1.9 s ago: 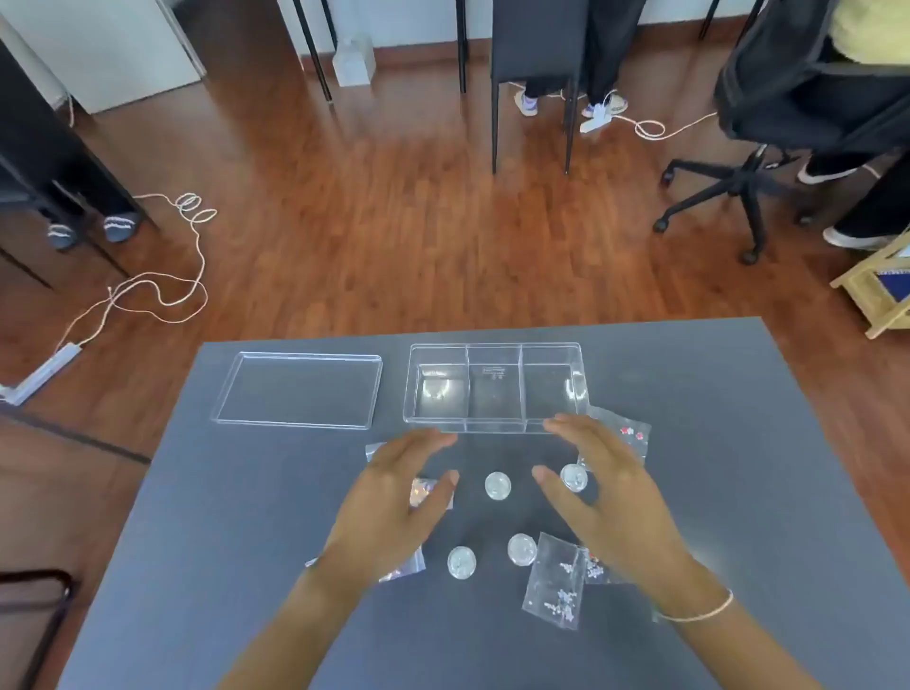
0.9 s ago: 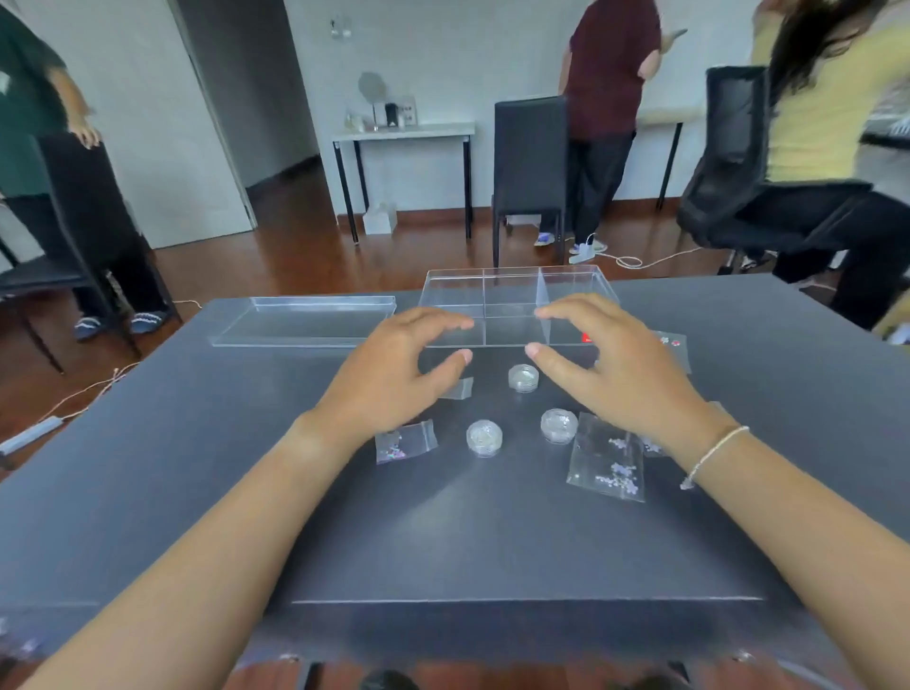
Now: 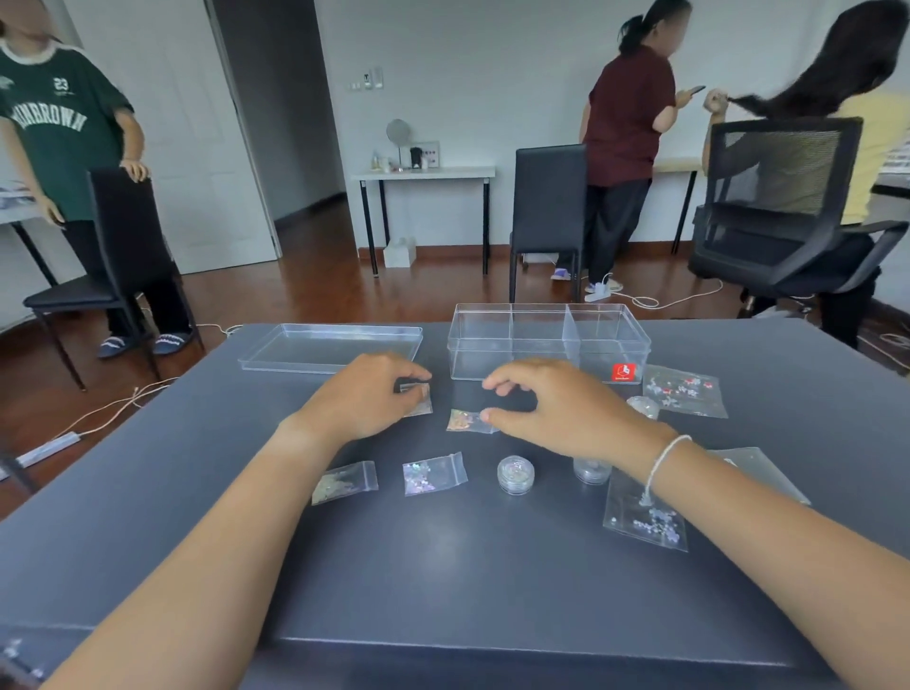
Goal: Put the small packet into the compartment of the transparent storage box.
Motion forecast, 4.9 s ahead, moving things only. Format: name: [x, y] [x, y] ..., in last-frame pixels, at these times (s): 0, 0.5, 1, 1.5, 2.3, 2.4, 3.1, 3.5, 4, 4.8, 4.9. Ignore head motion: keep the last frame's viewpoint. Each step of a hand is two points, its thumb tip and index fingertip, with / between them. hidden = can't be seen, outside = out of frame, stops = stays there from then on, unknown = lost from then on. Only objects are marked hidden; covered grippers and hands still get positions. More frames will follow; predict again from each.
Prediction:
small packet of silver sequins: [418, 400] [417, 400] [424, 375] [463, 309] [470, 349] [470, 349] hidden hidden hidden hidden hidden
small packet of orange sequins: [469, 421] [471, 418] [458, 426] [479, 433] [494, 365] [500, 344] [476, 339] [472, 356] [471, 360] stops
left hand: [422, 388]/[432, 378] [405, 390]/[429, 372] [414, 356]/[431, 347] [445, 290]/[464, 279] [462, 317]/[481, 314] [455, 316]/[474, 309] [369, 471]/[395, 443] [364, 489]/[385, 467] [380, 473]/[394, 450] [378, 469]/[391, 459] [382, 470]/[386, 463]
right hand: [480, 410]/[477, 386] [472, 424]/[473, 406] [468, 413]/[474, 408] [481, 407]/[477, 410] [504, 346]/[507, 345] [511, 325]/[512, 325] [488, 306]/[471, 313] [487, 327]/[468, 337] [447, 372]/[435, 377] [447, 467]/[447, 448] [449, 453]/[450, 444]

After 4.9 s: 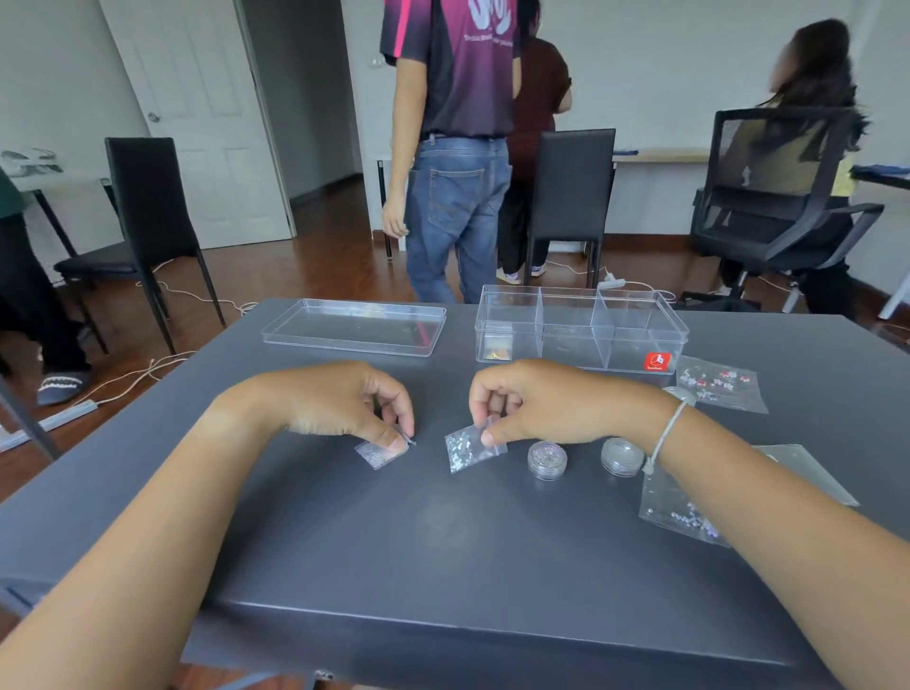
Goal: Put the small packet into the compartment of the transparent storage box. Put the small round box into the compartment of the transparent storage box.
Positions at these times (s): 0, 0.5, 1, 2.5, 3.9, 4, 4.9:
small packet of pale green sequins: [382, 448] [428, 372] [496, 293] [498, 335] hidden hidden hidden
small packet of iridescent purple sequins: [473, 447] [499, 374] [561, 296] [532, 287] [523, 345] stops
small round clear glitter jar: [546, 460] [546, 460] [546, 460] [546, 460] [546, 460] [546, 460] [544, 427]
small round clear glitter jar: [583, 402] [583, 402] [583, 402] [583, 402] [583, 402] [582, 402] [590, 378]
left hand: [408, 449]/[412, 442] [440, 365]/[439, 355] [495, 269]/[515, 271] [484, 315]/[489, 309] [489, 329]/[500, 303] [501, 331]/[515, 304] [557, 451]/[570, 425]
right hand: [477, 436]/[480, 426] [505, 368]/[510, 363] [572, 286]/[572, 287] [549, 268]/[528, 263] [574, 379]/[564, 372] [575, 393]/[568, 379] [580, 388]/[576, 367]

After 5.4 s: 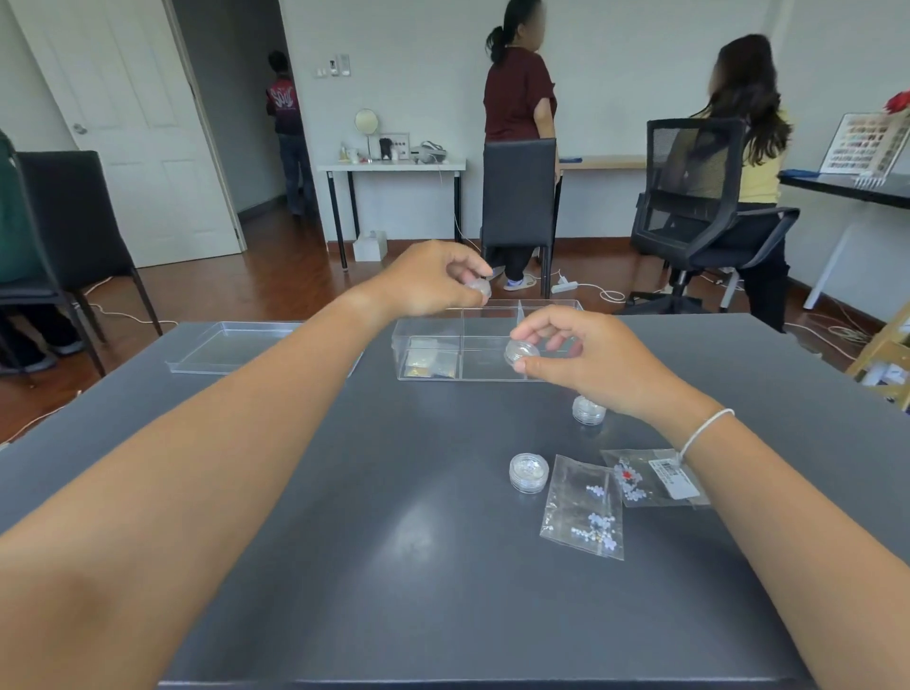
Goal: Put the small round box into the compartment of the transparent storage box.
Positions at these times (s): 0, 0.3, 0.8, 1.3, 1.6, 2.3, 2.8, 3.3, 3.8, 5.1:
small round clear glitter jar: [478, 289] [476, 323] [484, 339] [490, 343] stops
small round clear glitter jar: [520, 354] [518, 346] [527, 350] [524, 322] [495, 321] [479, 355] stops
small round clear glitter jar: [529, 472] [529, 472] [529, 472] [529, 472] [529, 472] [529, 472] [529, 472] [529, 472] [527, 464] [509, 341]
small round clear glitter jar: [589, 410] [589, 410] [589, 410] [589, 410] [589, 410] [589, 410] [589, 410] [588, 406] [583, 400] [578, 387]
left hand: [489, 299]/[495, 277] [484, 329]/[485, 317] [491, 338]/[490, 326] [434, 332]/[437, 318] [413, 343]/[417, 340] [404, 341]/[406, 344] [418, 333]/[426, 325] [533, 470]/[550, 436] [532, 481]/[549, 455] [512, 348]/[515, 339]
right hand: [510, 363]/[509, 340] [509, 353]/[509, 334] [516, 357]/[516, 338] [513, 327]/[516, 313] [486, 327]/[492, 319] [473, 324]/[484, 325] [554, 387]/[559, 380] [568, 414]/[567, 399] [565, 407]/[565, 392] [560, 392]/[563, 380]

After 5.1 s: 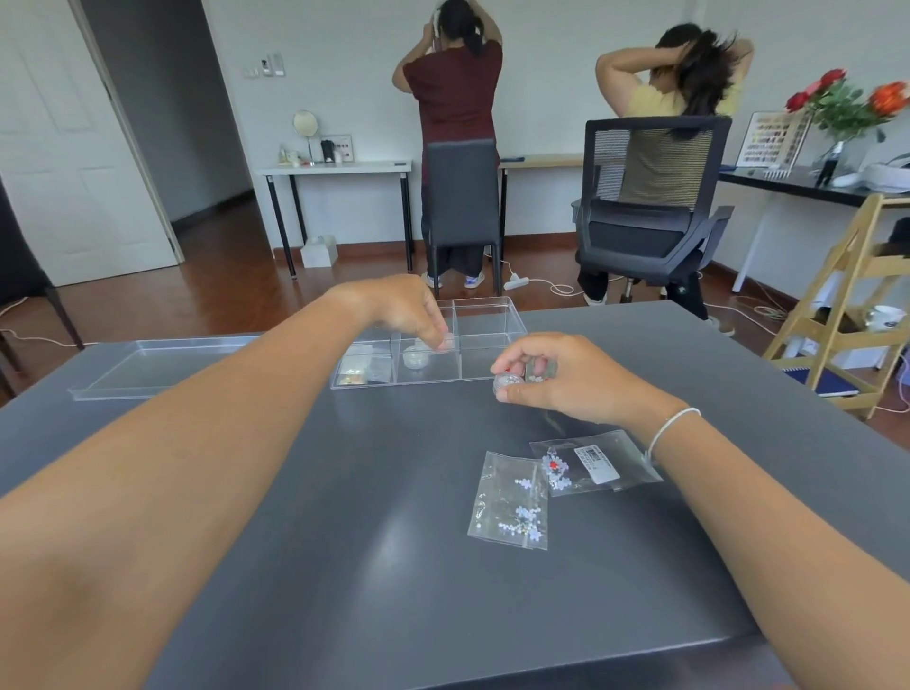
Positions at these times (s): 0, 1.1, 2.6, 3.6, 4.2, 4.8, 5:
small round clear glitter jar: [508, 383] [432, 318] [423, 362] [423, 361] [423, 361] [416, 356] [415, 356]
left hand: [446, 348]/[450, 339] [332, 340]/[337, 335] stops
right hand: [489, 389]/[491, 377] [422, 325]/[426, 315] [426, 347]/[424, 348] [432, 350]/[416, 343] [421, 335]/[410, 342] [445, 311]/[408, 338] [443, 308]/[413, 340]

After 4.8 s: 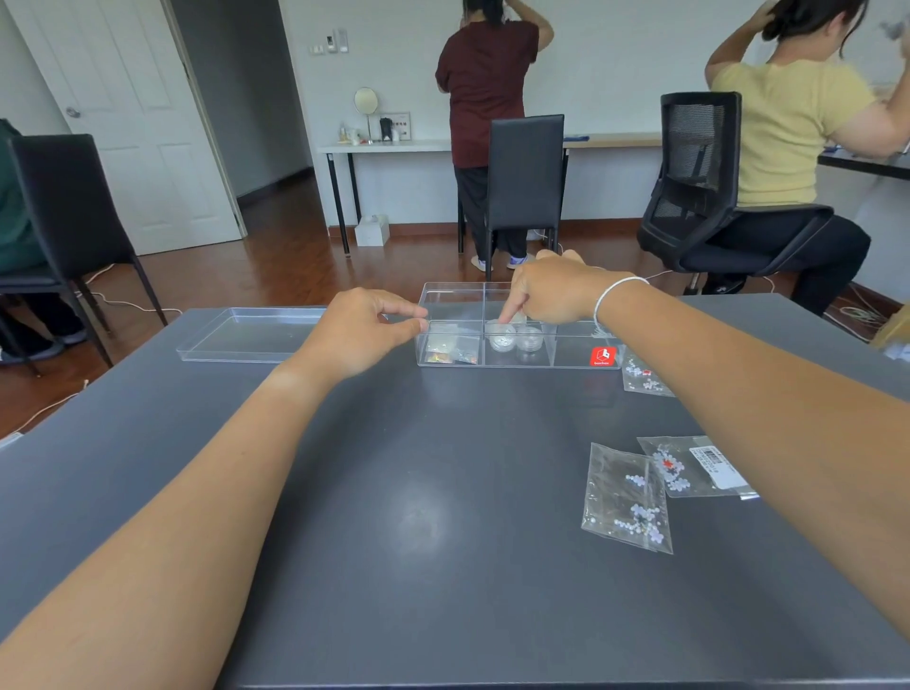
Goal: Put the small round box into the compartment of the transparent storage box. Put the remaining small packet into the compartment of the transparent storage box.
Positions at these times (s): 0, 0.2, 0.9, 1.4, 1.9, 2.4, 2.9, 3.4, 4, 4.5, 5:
clear packet of white and blue charms: [627, 497] [627, 497] [627, 497] [627, 497] [622, 496] [619, 478] [598, 295] [580, 315] [576, 346] stops
clear packet of red and silver charms: [644, 376] [644, 376] [644, 376] [644, 376] [657, 371] [678, 340] [677, 268] [659, 263] [606, 284] [581, 311] [592, 325]
left hand: [424, 319]/[430, 314] [424, 318]/[428, 313] [428, 322]/[433, 317] [521, 336]/[530, 319] [625, 473]/[630, 443] [621, 463]/[614, 450] [581, 271]/[595, 256] [567, 289]/[576, 283] [485, 291]/[487, 278] [444, 313]/[437, 310] [439, 317]/[434, 312]
right hand: [536, 293]/[494, 320] [534, 290]/[500, 322] [538, 287]/[520, 290] [662, 338]/[660, 332] [660, 359]/[668, 363] [686, 318]/[699, 317] [699, 252]/[709, 253] [682, 256]/[693, 241] [619, 268]/[611, 257] [597, 289]/[587, 293] [613, 303]/[612, 301]

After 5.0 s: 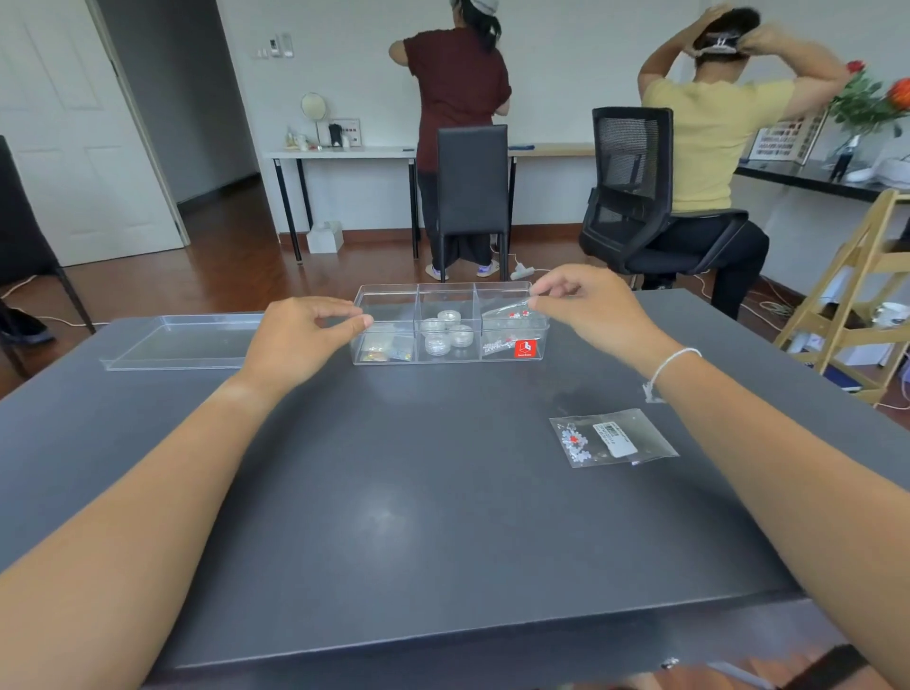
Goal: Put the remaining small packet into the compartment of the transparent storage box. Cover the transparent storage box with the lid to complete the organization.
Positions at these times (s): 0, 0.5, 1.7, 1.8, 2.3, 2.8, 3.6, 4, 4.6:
clear charm packet with barcode label: [611, 438] [612, 439] [523, 271] [522, 267] [505, 320] [505, 320] [505, 320] [505, 320] hidden
transparent rectangular lid: [191, 341] [191, 341] [191, 341] [191, 341] [191, 341] [191, 341] [230, 343] [196, 329] [307, 244]
left hand: [370, 316]/[366, 312] [365, 325]/[360, 311] [359, 324]/[358, 310] [360, 324]/[360, 308] [359, 324]/[361, 310] [293, 316]/[298, 302] [117, 371]/[134, 360] [68, 378]/[95, 355] [153, 199]/[152, 171]
right hand: [528, 299]/[527, 297] [572, 441]/[555, 417] [542, 250]/[544, 233] [540, 243]/[543, 227] [496, 284]/[497, 276] [417, 264]/[417, 253] [296, 350]/[284, 357] [277, 324]/[257, 320] [401, 211]/[390, 190]

